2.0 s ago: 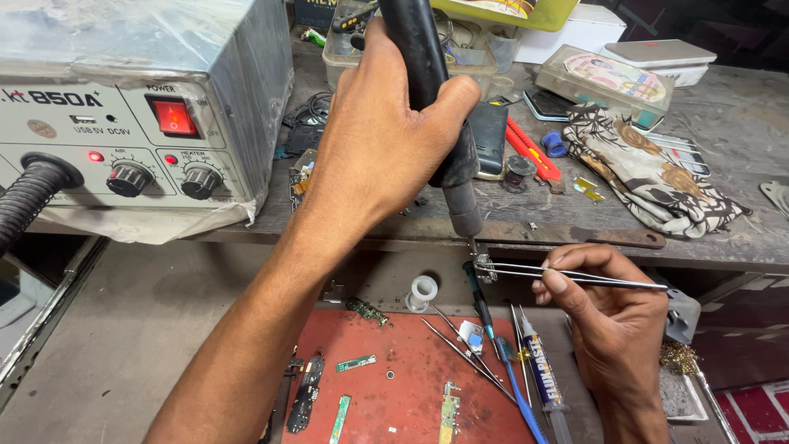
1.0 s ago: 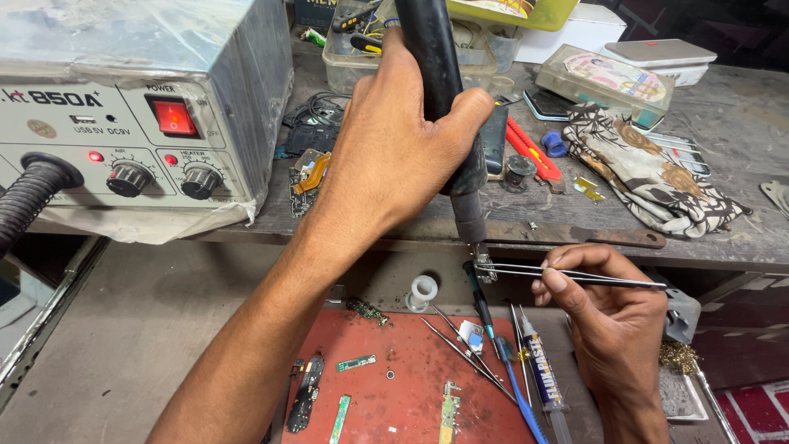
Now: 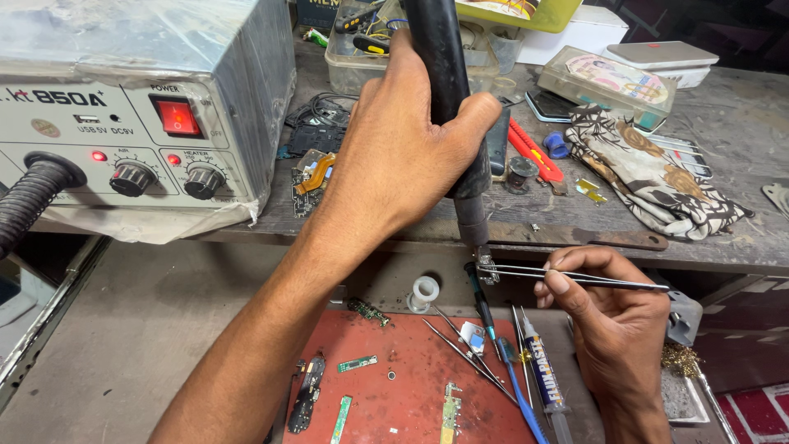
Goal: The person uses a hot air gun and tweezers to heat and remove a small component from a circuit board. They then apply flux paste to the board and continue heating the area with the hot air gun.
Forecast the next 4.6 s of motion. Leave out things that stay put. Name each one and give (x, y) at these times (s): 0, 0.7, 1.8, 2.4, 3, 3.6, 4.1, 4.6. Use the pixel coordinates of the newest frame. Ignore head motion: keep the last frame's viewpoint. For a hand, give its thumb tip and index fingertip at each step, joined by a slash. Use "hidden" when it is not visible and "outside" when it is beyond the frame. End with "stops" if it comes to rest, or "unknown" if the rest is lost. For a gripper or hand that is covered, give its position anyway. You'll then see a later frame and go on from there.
black hot air gun: (451, 105) (450, 105) (446, 103) (447, 104) (444, 102) (442, 100) (409, 77) (388, 63)
long metal tweezers: (574, 277) (575, 278) (592, 264) (604, 262) (595, 270) (597, 276) (618, 269) (621, 270)
left hand: (486, 99)/(435, 69) (482, 98)/(434, 65) (482, 95)/(432, 62) (482, 96)/(435, 65) (479, 89)/(431, 54) (479, 89)/(431, 41) (438, 66)/(400, 30) (417, 43)/outside
right hand: (553, 278)/(557, 266) (552, 279)/(558, 266) (580, 263)/(583, 251) (582, 255)/(587, 247) (582, 271)/(587, 254) (581, 276)/(585, 261) (602, 260)/(601, 260) (605, 264)/(607, 261)

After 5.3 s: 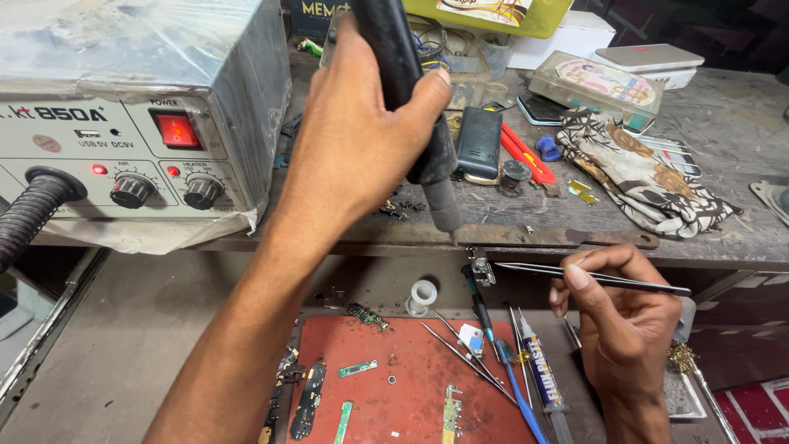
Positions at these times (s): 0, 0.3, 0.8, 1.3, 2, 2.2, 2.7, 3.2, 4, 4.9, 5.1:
black hot air gun: (406, 91) (437, 99) (446, 101) (458, 108) (463, 113) stops
left hand: (441, 72)/(395, 45) (463, 76)/(418, 55) (475, 77)/(427, 61) (486, 88)/(441, 72) (494, 93)/(446, 75) stops

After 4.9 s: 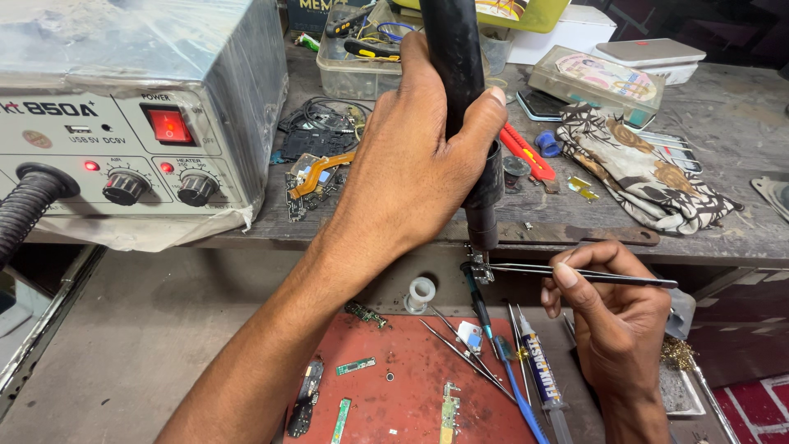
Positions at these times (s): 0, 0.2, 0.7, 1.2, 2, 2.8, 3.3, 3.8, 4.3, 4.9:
black hot air gun: (465, 106) (464, 106) (465, 105) (462, 104) (462, 101) (454, 96) (426, 69) (402, 72) (401, 80) (391, 81)
long metal tweezers: (583, 275) (583, 275) (583, 275) (586, 274) (608, 262) (605, 261) (600, 263) (612, 257) (617, 255) (604, 259)
left hand: (493, 90)/(449, 69) (494, 90)/(447, 69) (493, 89)/(449, 67) (494, 87)/(447, 67) (492, 85)/(450, 63) (482, 80)/(441, 51) (457, 46)/(421, 17) (463, 39)/outside (443, 59)/(381, 0) (427, 60)/(372, 10)
right hand: (563, 272)/(566, 266) (563, 272)/(566, 266) (564, 274)/(565, 266) (568, 271)/(570, 265) (590, 253)/(590, 251) (586, 254)/(588, 251) (589, 260)/(589, 253) (596, 258)/(599, 241) (598, 255)/(599, 243) (590, 262)/(607, 247)

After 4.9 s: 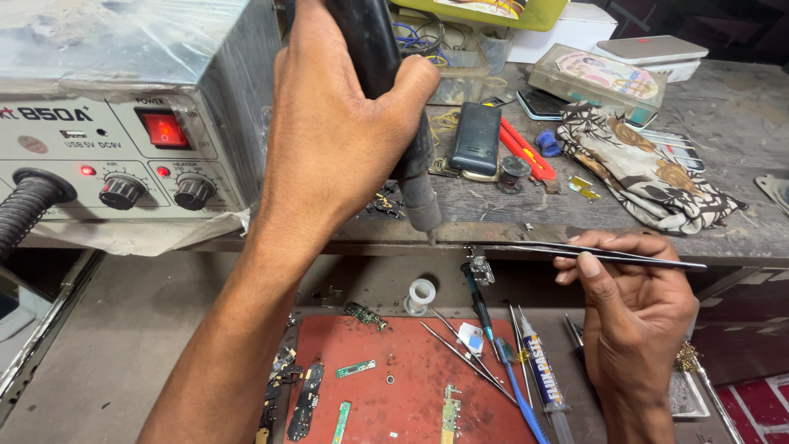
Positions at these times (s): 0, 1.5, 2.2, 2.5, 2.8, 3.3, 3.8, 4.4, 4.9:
black hot air gun: (382, 80) (402, 86) (407, 92) (413, 92) (422, 95) (425, 95) stops
long metal tweezers: (603, 255) (582, 262) stops
left hand: (417, 58)/(361, 9) (437, 61)/outside (443, 65)/(389, 0) (449, 68)/(396, 5) (457, 73)/(404, 1) (463, 74)/(406, 15) (464, 73)/(405, 26) (458, 73)/(405, 24) (474, 61)/(413, 20)
right hand: (588, 259)/(606, 244) (561, 270)/(578, 253) (563, 268)/(580, 253) (560, 269)/(577, 252) (560, 267)/(577, 253) (561, 267)/(579, 252) (561, 268)/(578, 254) (566, 266)/(585, 251) (564, 270)/(584, 250)

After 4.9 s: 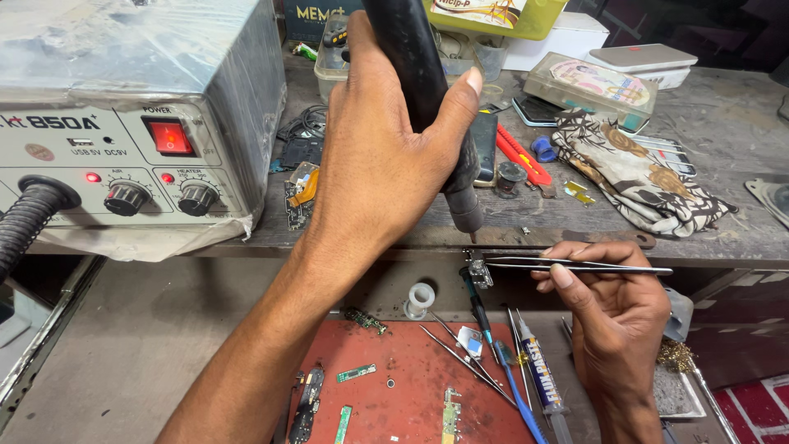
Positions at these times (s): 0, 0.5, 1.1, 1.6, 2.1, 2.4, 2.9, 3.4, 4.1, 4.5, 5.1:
black hot air gun: (428, 105) (442, 111) (457, 119) stops
left hand: (471, 76)/(413, 37) (481, 90)/(421, 30) (498, 103)/(438, 65) (497, 105)/(440, 61) (499, 109)/(442, 67) stops

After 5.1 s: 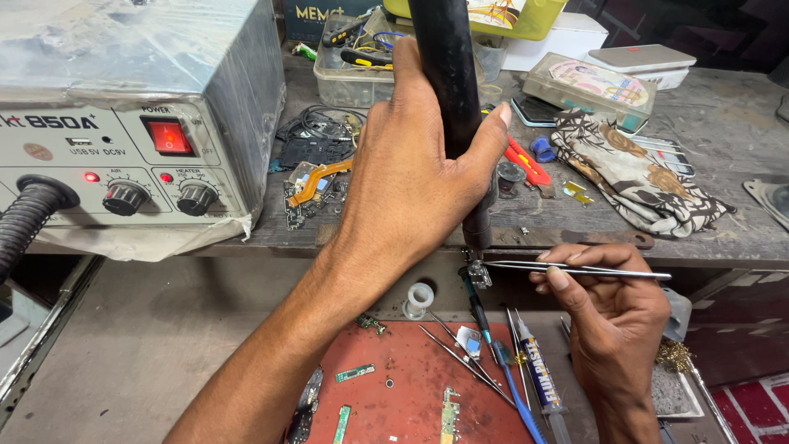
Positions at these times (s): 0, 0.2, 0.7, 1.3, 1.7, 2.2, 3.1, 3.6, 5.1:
black hot air gun: (461, 121) (460, 120) (458, 118) (453, 116) (450, 116) (448, 114) (421, 110) (422, 109) (444, 120)
long metal tweezers: (577, 269) (577, 269) (576, 269) (608, 261) (609, 261) (608, 261) (588, 268) (583, 265) (589, 281)
left hand: (500, 108)/(444, 69) (500, 109)/(443, 68) (497, 103)/(439, 61) (495, 100)/(433, 58) (494, 94)/(431, 47) (491, 95)/(429, 49) (457, 85)/(410, 15) (455, 87)/(409, 24) (481, 100)/(430, 35)
right hand: (557, 275)/(575, 261) (558, 276)/(576, 258) (556, 274)/(572, 260) (585, 257)/(604, 248) (585, 257)/(607, 247) (581, 259)/(606, 253) (568, 272)/(591, 263) (572, 268)/(586, 258) (576, 286)/(589, 275)

